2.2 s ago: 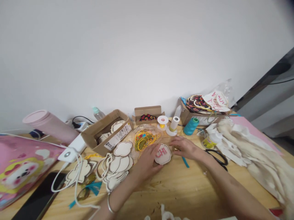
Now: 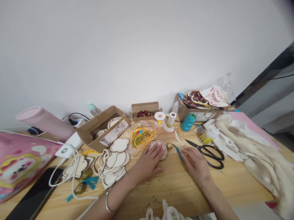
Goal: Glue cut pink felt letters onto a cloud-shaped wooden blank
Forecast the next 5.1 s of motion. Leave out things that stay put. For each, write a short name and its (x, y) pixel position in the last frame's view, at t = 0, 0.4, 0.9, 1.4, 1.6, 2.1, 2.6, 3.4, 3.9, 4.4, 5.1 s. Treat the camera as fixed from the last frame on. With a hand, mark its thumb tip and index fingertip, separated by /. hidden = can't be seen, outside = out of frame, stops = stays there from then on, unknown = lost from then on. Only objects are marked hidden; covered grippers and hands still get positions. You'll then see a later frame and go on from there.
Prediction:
pink felt letters CHI: (158, 149) (158, 149) (158, 149) (158, 149) (158, 149) (158, 149) (158, 149) (160, 150) (159, 149) (162, 149) (181, 143)
left hand: (163, 168)/(166, 150) (153, 166)/(155, 152) (159, 172)/(159, 157) (159, 174)/(159, 155) (158, 173)/(159, 155) (161, 173)/(161, 155) (160, 171)/(162, 156) (159, 149)/(158, 148) (160, 151)/(159, 151) (163, 147)/(161, 145) (165, 151)/(164, 146)
right hand: (183, 154)/(181, 152) (180, 159)/(176, 153) (174, 154)/(172, 157) (161, 151)/(161, 155) (169, 152)/(169, 156) (165, 153)/(166, 155) (165, 152)/(166, 154) (165, 146)/(165, 149) (182, 138)/(182, 143) (163, 157)/(162, 143) (183, 144)/(174, 144)

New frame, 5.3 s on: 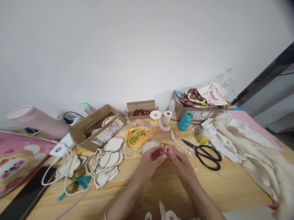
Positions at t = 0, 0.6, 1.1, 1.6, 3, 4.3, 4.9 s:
pink felt letters CHI: (168, 150) (143, 148) (156, 149) (141, 137) (146, 144) (153, 148) (154, 150)
glue bottle with yellow label: (201, 136) (201, 136) (201, 136) (201, 136) (161, 130) (173, 132) (177, 137)
left hand: (166, 154)/(167, 148) (140, 147)/(141, 146) (155, 148)/(154, 143) (139, 139)/(140, 133) (143, 146)/(145, 139) (151, 148)/(151, 139) (153, 151)/(153, 140)
right hand: (168, 149)/(161, 153) (171, 169)/(169, 159) (197, 160)/(194, 155) (179, 141)/(176, 140) (164, 133)/(165, 125) (171, 135)/(169, 131) (165, 142)/(170, 136)

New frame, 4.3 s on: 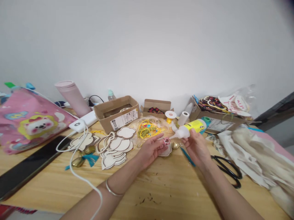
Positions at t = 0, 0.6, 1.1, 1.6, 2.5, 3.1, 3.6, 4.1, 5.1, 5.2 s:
pink felt letters CHI: (165, 142) (167, 144) (169, 145) (160, 144) (151, 148) (152, 150) (154, 153) (156, 150) (167, 140) (164, 139)
glue bottle with yellow label: (192, 128) (196, 133) (195, 135) (197, 139) (187, 144) (158, 177) (159, 171) (151, 176) (185, 138) (194, 135)
left hand: (164, 141)/(164, 135) (166, 144)/(166, 135) (166, 145)/(166, 135) (160, 139)/(163, 133) (144, 126)/(163, 128) (146, 128)/(166, 130) (150, 130)/(170, 133) (149, 129)/(166, 129) (165, 139)/(167, 136) (163, 138)/(164, 135)
right hand: (190, 129)/(186, 127) (183, 134)/(188, 132) (180, 137)/(185, 133) (181, 138)/(189, 131) (180, 143)/(183, 134) (160, 163)/(156, 164) (162, 160)/(157, 158) (155, 164)/(150, 162) (173, 137)/(178, 135) (185, 132)/(187, 129)

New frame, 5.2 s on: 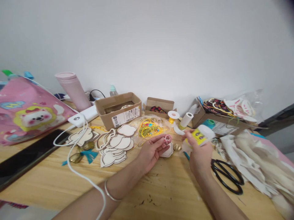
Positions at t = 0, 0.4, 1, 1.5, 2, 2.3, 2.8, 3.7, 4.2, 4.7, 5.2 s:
pink felt letters CHI: (167, 139) (171, 148) (166, 141) (168, 143) (168, 143) (168, 143) (168, 143) (167, 143) (165, 141) (169, 142) (169, 142)
glue bottle with yellow label: (198, 137) (201, 131) (182, 118) (183, 120) (184, 120) (183, 120) (183, 120) (184, 120) (185, 118) (186, 122) (187, 121)
left hand: (165, 138)/(167, 135) (171, 145)/(171, 140) (167, 142)/(167, 132) (169, 144)/(169, 134) (169, 144)/(169, 133) (169, 144)/(168, 133) (169, 144)/(169, 133) (168, 141)/(167, 133) (166, 141)/(165, 133) (168, 143)/(169, 132) (168, 142)/(168, 132)
right hand: (190, 133)/(191, 130) (196, 126)/(196, 125) (180, 111)/(178, 116) (180, 111)/(178, 117) (179, 112)/(177, 117) (178, 113)/(176, 117) (177, 113)/(176, 118) (178, 114)/(178, 116) (186, 107)/(181, 113) (182, 112)/(179, 120) (182, 111)/(180, 121)

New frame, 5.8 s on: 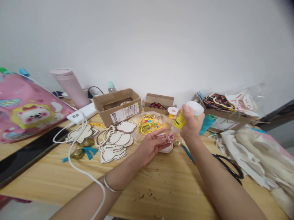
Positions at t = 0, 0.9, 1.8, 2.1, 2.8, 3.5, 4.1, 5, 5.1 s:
pink felt letters CHI: (168, 138) (168, 138) (169, 139) (168, 139) (167, 139) (164, 137) (164, 137) (163, 133) (161, 134)
glue bottle with yellow label: (187, 116) (183, 117) (185, 116) (185, 117) (189, 116) (184, 121) (183, 122) (194, 112) (191, 112)
left hand: (168, 138)/(168, 127) (167, 137)/(168, 127) (168, 138)/(167, 128) (168, 136)/(168, 129) (166, 135)/(165, 128) (164, 133)/(164, 124) (163, 134)/(160, 124) (161, 132)/(157, 123) (160, 131)/(156, 124)
right hand: (184, 105)/(182, 114) (176, 107)/(176, 116) (178, 107)/(177, 115) (179, 107)/(178, 116) (184, 105)/(182, 114) (177, 112)/(176, 120) (176, 116)/(174, 122) (215, 94)/(195, 104) (213, 93)/(194, 105)

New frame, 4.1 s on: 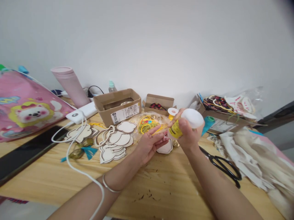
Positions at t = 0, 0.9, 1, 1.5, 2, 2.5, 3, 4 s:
pink felt letters CHI: (164, 138) (163, 134) (161, 134) (162, 132) (168, 136) (168, 138) (169, 138) (166, 135)
glue bottle with yellow label: (185, 123) (195, 114) (192, 114) (201, 111) (194, 114) (192, 115) (192, 114) (189, 118)
left hand: (164, 134)/(161, 125) (161, 132)/(157, 124) (160, 132)/(156, 124) (162, 134)/(156, 124) (168, 139)/(161, 125) (168, 140)/(162, 125) (169, 141)/(163, 125) (166, 136)/(161, 125)
right hand: (177, 118)/(176, 123) (216, 96)/(195, 106) (213, 95)/(195, 106) (228, 94)/(203, 102) (198, 101)/(192, 107) (193, 104)/(187, 110) (193, 103)/(187, 109) (186, 109)/(182, 115)

